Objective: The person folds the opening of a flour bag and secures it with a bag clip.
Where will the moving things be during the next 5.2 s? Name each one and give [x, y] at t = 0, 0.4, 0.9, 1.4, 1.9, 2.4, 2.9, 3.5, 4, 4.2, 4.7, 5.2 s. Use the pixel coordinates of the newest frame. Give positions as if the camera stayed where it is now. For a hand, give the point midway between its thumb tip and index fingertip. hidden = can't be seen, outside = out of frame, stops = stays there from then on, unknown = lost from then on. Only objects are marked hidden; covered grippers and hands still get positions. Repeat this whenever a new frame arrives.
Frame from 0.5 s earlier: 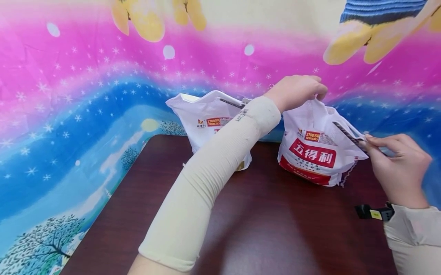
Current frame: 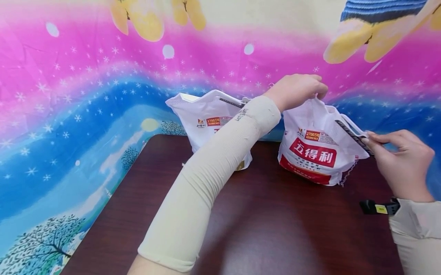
metal bag clip: [356, 137] [357, 136] [355, 136] [349, 136] [347, 134] [344, 134] stops
left hand: [324, 101] [324, 100] [323, 100] [322, 102] [321, 104] [320, 104] [320, 103] [321, 104] [320, 103] [320, 101] [319, 101] [309, 105]
right hand: [374, 135] [373, 133] [370, 132] [362, 132] [360, 131] [357, 130] [357, 130] [356, 132] stops

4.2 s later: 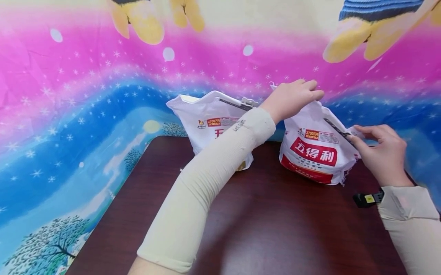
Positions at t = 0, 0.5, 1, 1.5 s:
left hand: [319, 100] [319, 100] [308, 105] [275, 117]

